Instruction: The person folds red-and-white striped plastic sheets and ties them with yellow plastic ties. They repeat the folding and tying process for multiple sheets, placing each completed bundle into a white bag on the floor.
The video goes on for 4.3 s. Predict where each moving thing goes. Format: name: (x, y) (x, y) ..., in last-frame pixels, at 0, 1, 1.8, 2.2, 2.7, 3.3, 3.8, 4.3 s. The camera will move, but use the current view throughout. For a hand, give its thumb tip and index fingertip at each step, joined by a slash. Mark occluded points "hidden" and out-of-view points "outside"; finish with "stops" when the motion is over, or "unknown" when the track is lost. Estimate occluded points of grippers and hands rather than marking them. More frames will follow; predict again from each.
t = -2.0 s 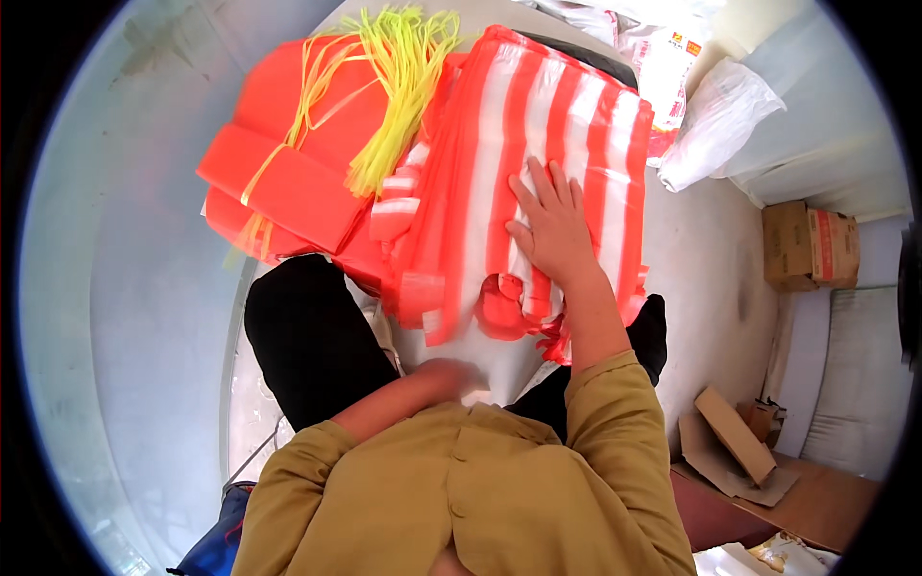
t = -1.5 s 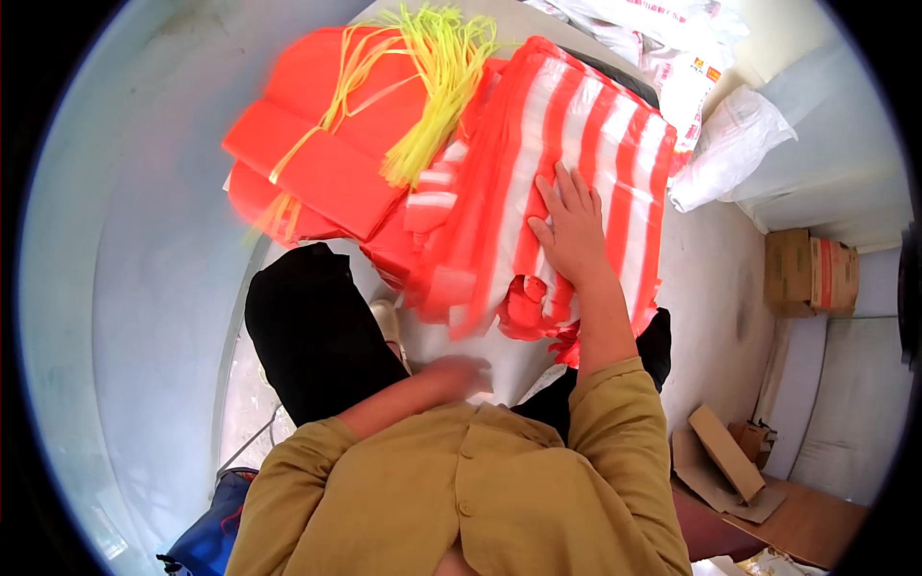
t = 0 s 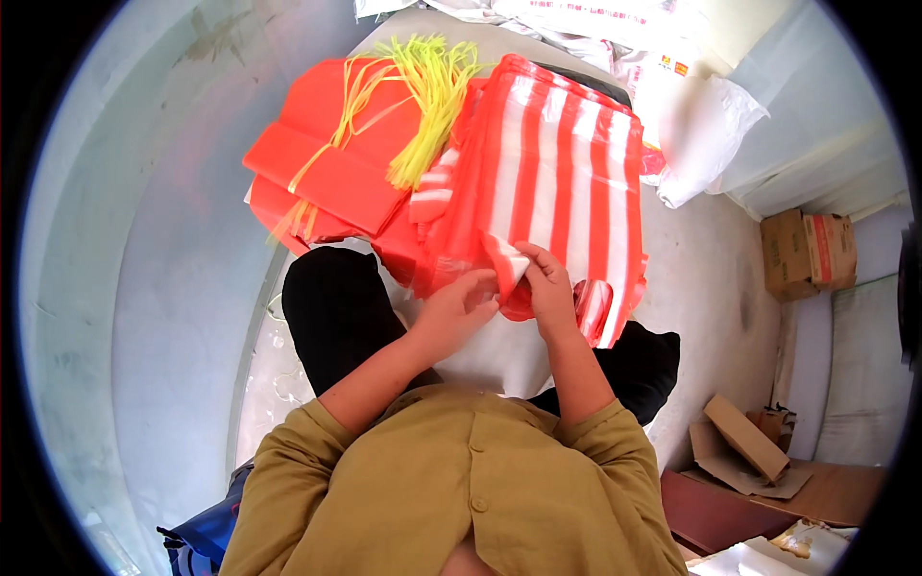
left hand: (494, 308)/(497, 280) (462, 301)/(463, 290) (485, 297)/(499, 267) (506, 303)/(517, 268) (545, 298)/(550, 273) (457, 222)/(463, 213) (483, 266)/(463, 221) (479, 282)/(474, 250)
right hand: (523, 260)/(513, 246) (500, 292)/(496, 268) (562, 297)/(556, 285) (565, 287)/(562, 284) (565, 294)/(565, 272) (567, 268)/(564, 262) (555, 281)/(558, 267) (517, 303)/(513, 278)

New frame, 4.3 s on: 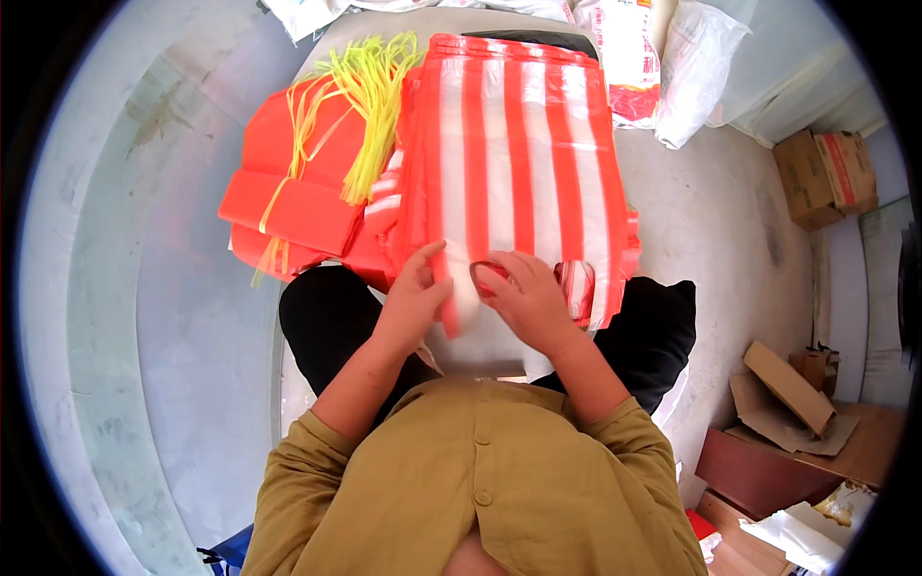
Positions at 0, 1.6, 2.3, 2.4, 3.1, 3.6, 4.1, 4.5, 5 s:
left hand: (451, 280)/(444, 246) (500, 270)/(518, 246) (506, 277)/(527, 249) (506, 276)/(525, 250) (507, 255)/(510, 241) (503, 264)/(516, 249) (500, 281)/(525, 259) (501, 281)/(515, 267) (504, 279)/(508, 268)
right hand: (497, 293)/(483, 270) (531, 248)/(531, 227) (560, 268)/(561, 255) (569, 264)/(571, 249) (626, 230)/(630, 208) (602, 256)/(622, 220) (580, 268)/(577, 240) (549, 246)/(541, 223) (534, 239)/(534, 217)

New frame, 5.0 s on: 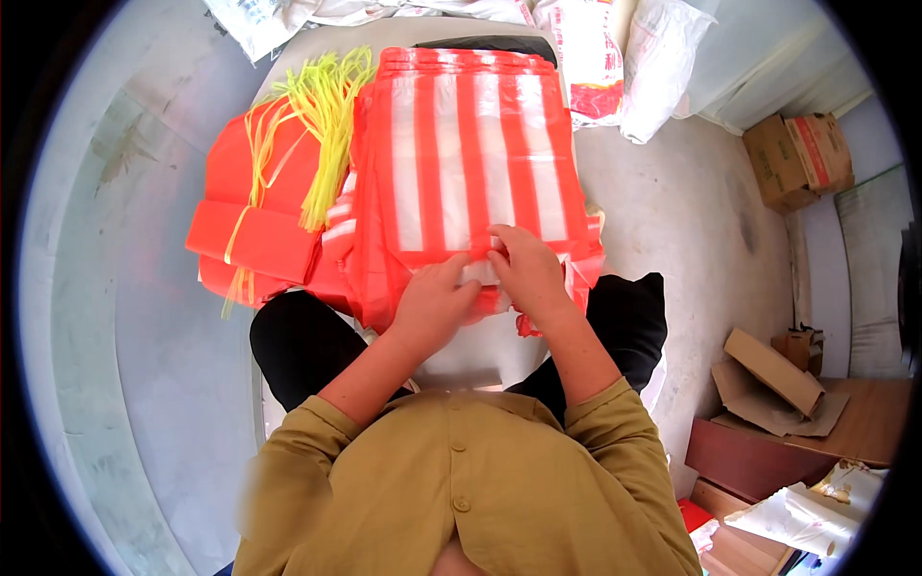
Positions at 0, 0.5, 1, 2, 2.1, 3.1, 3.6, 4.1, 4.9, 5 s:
red-and-white striped plastic sheet: (473, 161) (475, 163) (475, 162) (476, 159) (475, 158) (467, 181) stops
left hand: (465, 296)/(468, 285) (468, 294)/(473, 285) (476, 285)/(478, 274) (460, 280)/(466, 257) (456, 278)/(462, 256) (390, 244)/(382, 237) (382, 242)/(379, 238) (376, 242)/(376, 235) (380, 246)/(379, 237) (383, 255)/(381, 240)
right hand: (494, 254)/(492, 230) (523, 276)/(514, 254) (522, 281)/(515, 267) (508, 279)/(491, 258) (509, 277)/(492, 255) (487, 218)/(501, 224) (503, 249)/(504, 237) (548, 262)/(553, 232) (559, 252)/(555, 242) (558, 258)/(553, 243)

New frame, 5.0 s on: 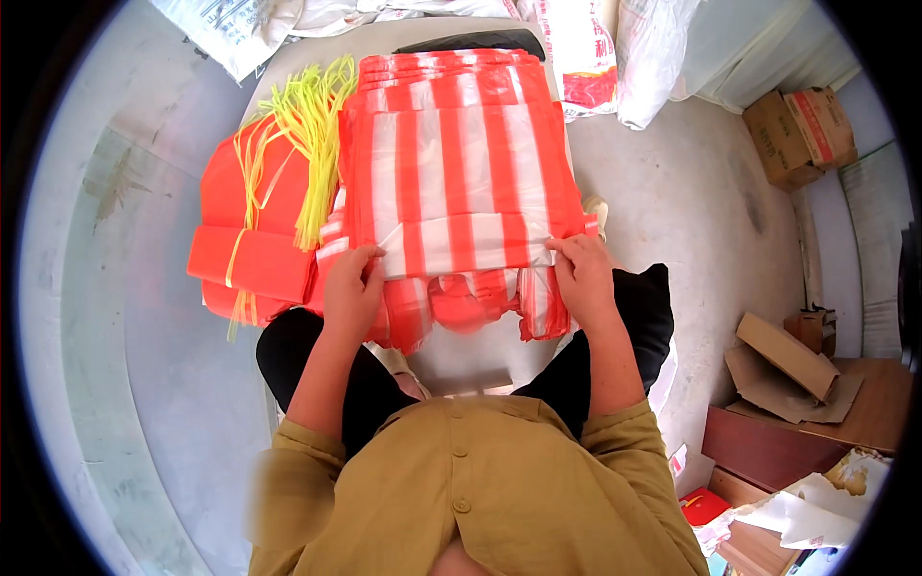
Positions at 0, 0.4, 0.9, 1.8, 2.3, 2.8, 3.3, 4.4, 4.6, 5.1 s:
red-and-white striped plastic sheet: (460, 187) (460, 187) (462, 206) (459, 217) (461, 220) (459, 217) (459, 214) (447, 210) (445, 214) (471, 191)
left hand: (379, 268)/(375, 253) (374, 279)/(379, 256) (361, 271)/(362, 263) (363, 223)/(359, 230) (370, 227)/(360, 239) (421, 263)/(411, 222) (411, 273)/(415, 221) (418, 239)/(426, 203) (407, 245)/(421, 206) (384, 247)/(392, 236)
right hand: (557, 259)/(550, 244) (562, 260)/(552, 237) (573, 250)/(566, 239) (553, 203)/(560, 210) (539, 219)/(553, 191) (437, 290)/(433, 233) (506, 265)/(497, 218) (468, 236)/(460, 196) (471, 239)/(453, 205) (556, 162)/(575, 124)

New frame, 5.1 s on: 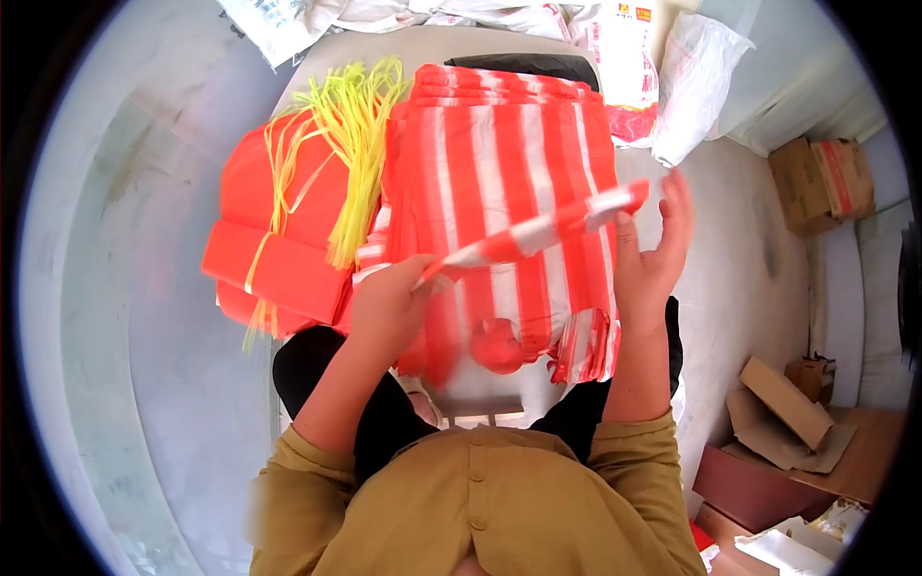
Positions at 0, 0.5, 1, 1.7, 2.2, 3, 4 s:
red-and-white striped plastic sheet: (530, 236) (483, 263) (487, 247) (492, 249) (498, 250) (497, 251) (516, 258)
bunch of yellow plastic ties: (359, 150) (359, 150) (359, 150) (361, 140) (306, 201) (317, 201) (307, 194)
left hand: (428, 279)/(436, 268) (464, 324)/(470, 311) (360, 243)/(357, 233) (365, 213)/(355, 201) (288, 254)/(270, 234) (345, 228)/(343, 225) (307, 221)/(311, 218)
right hand: (618, 218)/(644, 183) (492, 263)/(516, 213) (494, 258)/(496, 224) (500, 269)/(504, 237) (502, 257)/(507, 226) (502, 262)/(507, 233) (519, 253)/(520, 222)

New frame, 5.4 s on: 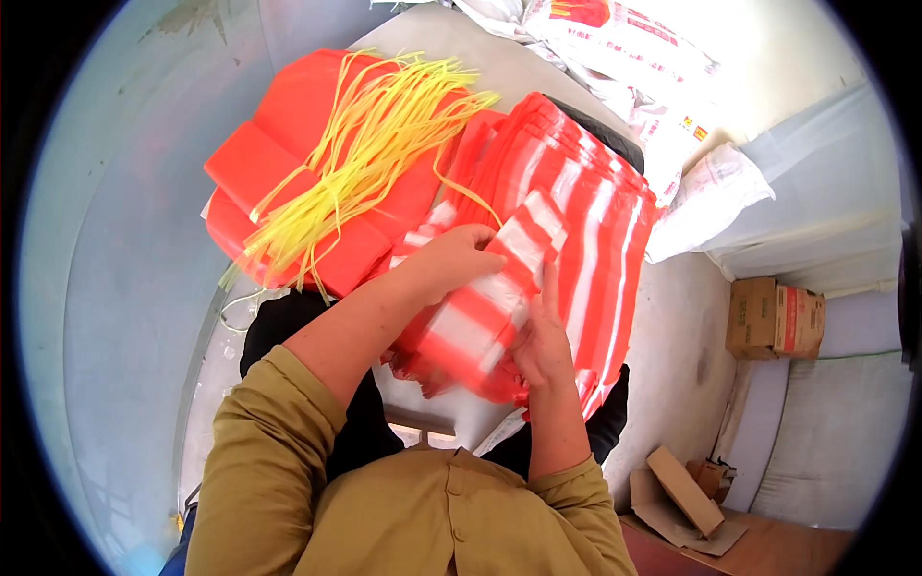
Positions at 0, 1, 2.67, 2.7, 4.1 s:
red-and-white striped plastic sheet: (497, 292) (484, 279) (479, 289) (480, 290) (477, 278)
single yellow plastic tie: (473, 197) (544, 286) (519, 253) (521, 250) (494, 251)
left hand: (505, 263)/(506, 251) (478, 254)/(481, 221) (493, 247)/(502, 235) (493, 247)/(500, 236) (475, 242)/(456, 228)
right hand: (528, 293)/(543, 264) (584, 300)/(564, 305) (495, 254)/(490, 243) (497, 253)/(492, 241) (519, 279)/(522, 267)

